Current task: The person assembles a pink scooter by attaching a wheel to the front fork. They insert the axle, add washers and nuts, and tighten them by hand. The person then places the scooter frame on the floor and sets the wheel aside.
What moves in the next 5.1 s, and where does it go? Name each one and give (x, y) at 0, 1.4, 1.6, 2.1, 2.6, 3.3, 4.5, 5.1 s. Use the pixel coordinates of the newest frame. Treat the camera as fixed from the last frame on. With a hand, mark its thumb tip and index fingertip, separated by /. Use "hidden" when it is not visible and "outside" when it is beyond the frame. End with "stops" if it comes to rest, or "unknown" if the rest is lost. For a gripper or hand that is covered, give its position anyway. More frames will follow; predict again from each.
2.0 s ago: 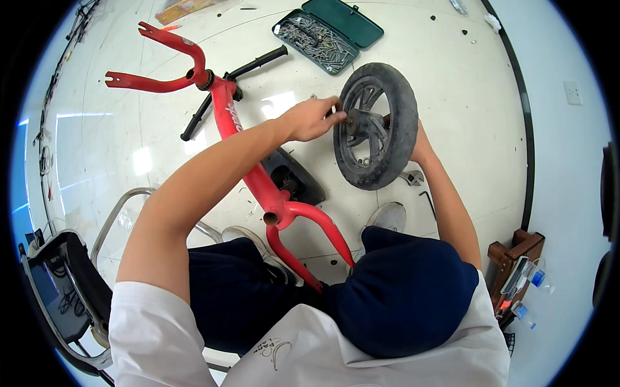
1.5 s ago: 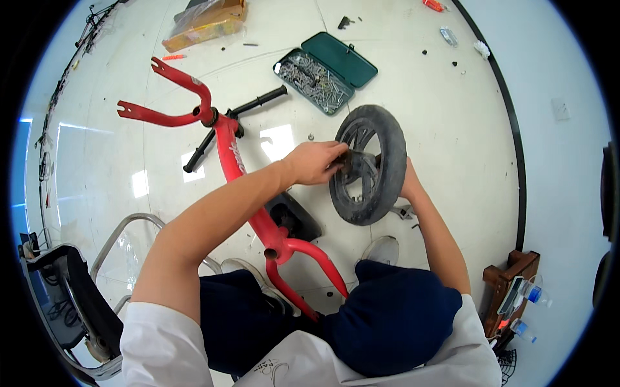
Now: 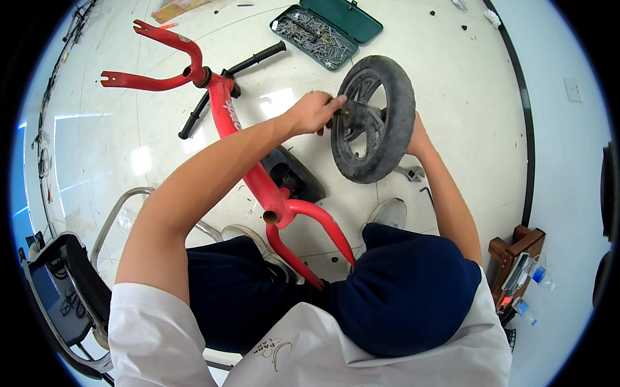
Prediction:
black spoked wheel with axle: (373, 119) (375, 121) (374, 122) (374, 122) (374, 120) (364, 112) (348, 111) (346, 105)
left hand: (345, 108)/(334, 112) (343, 112)/(335, 113) (342, 107)/(333, 115) (340, 112)/(331, 112) (343, 103)/(331, 114) (334, 102)/(329, 102) (321, 97)/(316, 105) (320, 94)/(315, 108)
right hand: (382, 130)/(383, 119) (382, 134)/(384, 119) (383, 132)/(383, 120) (382, 133)/(383, 119) (381, 137)/(383, 117) (375, 126)/(374, 116) stops

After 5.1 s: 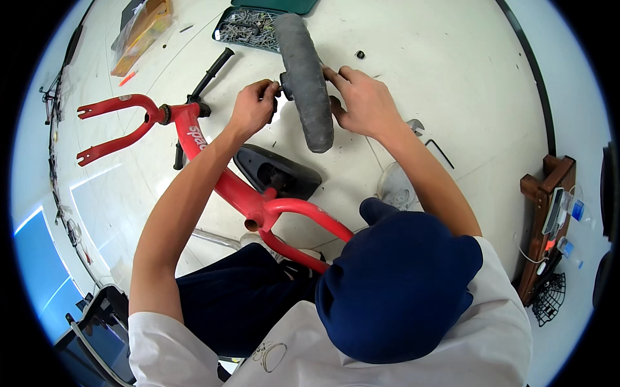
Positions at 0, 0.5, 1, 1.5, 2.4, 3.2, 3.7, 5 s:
black spoked wheel with axle: (305, 83) (302, 82) (304, 85) (297, 83) (329, 79) (334, 83) (328, 74) (79, 116)
left hand: (276, 83)/(279, 97) (273, 84)/(278, 97) (276, 84)/(279, 96) (273, 87)/(280, 94) (274, 74)/(270, 95) (277, 79)/(279, 90) (289, 82)/(285, 80) (75, 151)/(79, 143)
right hand: (341, 103)/(333, 83) (329, 86)/(329, 74) (327, 88)/(326, 74) (323, 86)/(318, 70) (339, 81)/(338, 71) (342, 80)/(339, 72) (348, 76)/(346, 63) (73, 104)/(76, 94)

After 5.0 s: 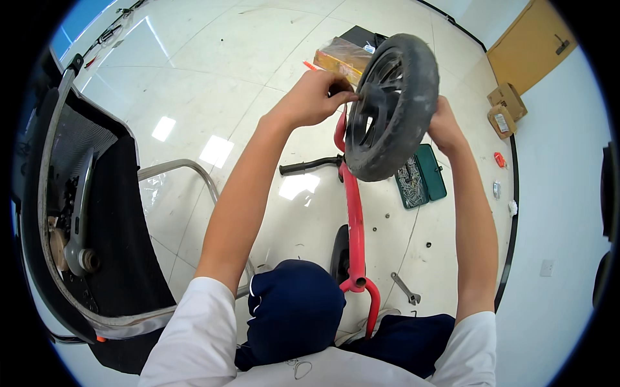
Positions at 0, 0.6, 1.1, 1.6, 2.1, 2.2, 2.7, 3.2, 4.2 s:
black spoked wheel with axle: (391, 106) (378, 108) (383, 108) (379, 94) (382, 96) (377, 98) (372, 103) (380, 108) (372, 108)
left hand: (351, 93)/(350, 93) (337, 106)/(340, 104) (343, 99)/(346, 97) (354, 86)/(355, 84) (349, 84)/(349, 82) (344, 88)/(346, 86) (337, 99)/(339, 97) (340, 98)/(340, 97) (337, 103)/(337, 100)
right hand: (407, 104)/(404, 97) (397, 113)/(395, 108) (405, 113)/(402, 105) (412, 105)/(414, 92) (400, 105)/(405, 96) (396, 106)/(401, 98) (391, 108)/(395, 99) (400, 106)/(398, 102) (399, 114)/(395, 107)

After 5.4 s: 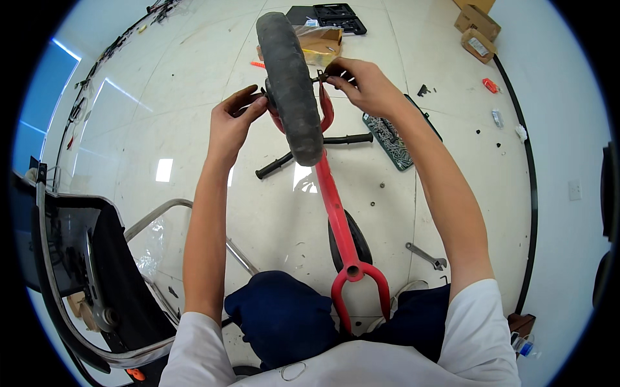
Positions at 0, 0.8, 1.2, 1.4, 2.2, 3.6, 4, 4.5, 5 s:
black spoked wheel with axle: (291, 88) (289, 90) (292, 90) (291, 90) (284, 95) (301, 89) (290, 127) (278, 115) (274, 119)
left hand: (264, 98)/(262, 90) (266, 104)/(265, 95) (265, 103)/(265, 93) (265, 101)/(265, 92) (271, 111)/(268, 94) (278, 112)/(268, 77) (295, 144)/(288, 116) (270, 126)/(271, 111) (272, 133)/(271, 114)
right hand: (335, 77)/(330, 71) (330, 77)/(330, 81) (331, 76)/(329, 81) (328, 73)/(327, 76) (329, 77)/(327, 71) (329, 83)/(324, 74) (328, 106)/(321, 96) (317, 81)/(305, 64) (304, 75)/(307, 38)

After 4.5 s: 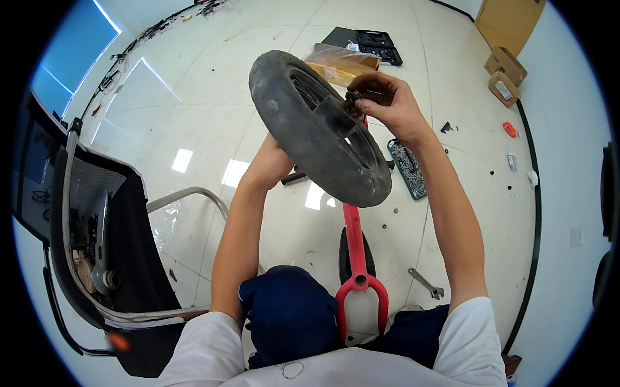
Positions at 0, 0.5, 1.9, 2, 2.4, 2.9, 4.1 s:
black spoked wheel with axle: (321, 128) (318, 130) (324, 143) (322, 146) (320, 158) (318, 160) (327, 146)
left hand: (312, 136)/(314, 123) (313, 142)/(313, 126) (323, 160)/(319, 135) (321, 160)/(318, 136) (315, 168)/(315, 144) (326, 178)/(317, 145) (318, 163)/(318, 145)
right hand: (359, 105)/(351, 88) (351, 98)/(356, 67) (363, 111)/(358, 104) (362, 114)/(357, 106) (363, 128)/(354, 116) (367, 140)/(357, 129) (368, 139)/(358, 127)

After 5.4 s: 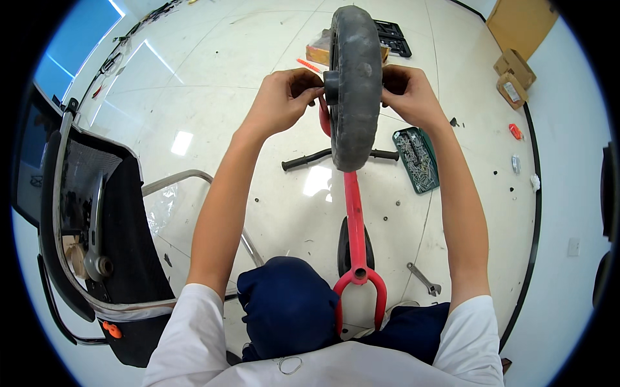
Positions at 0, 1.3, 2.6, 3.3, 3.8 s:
left hand: (317, 92)/(318, 90) (312, 87)/(315, 82) (311, 79)/(308, 80) (376, 87)/(354, 76) (374, 62)/(345, 22)

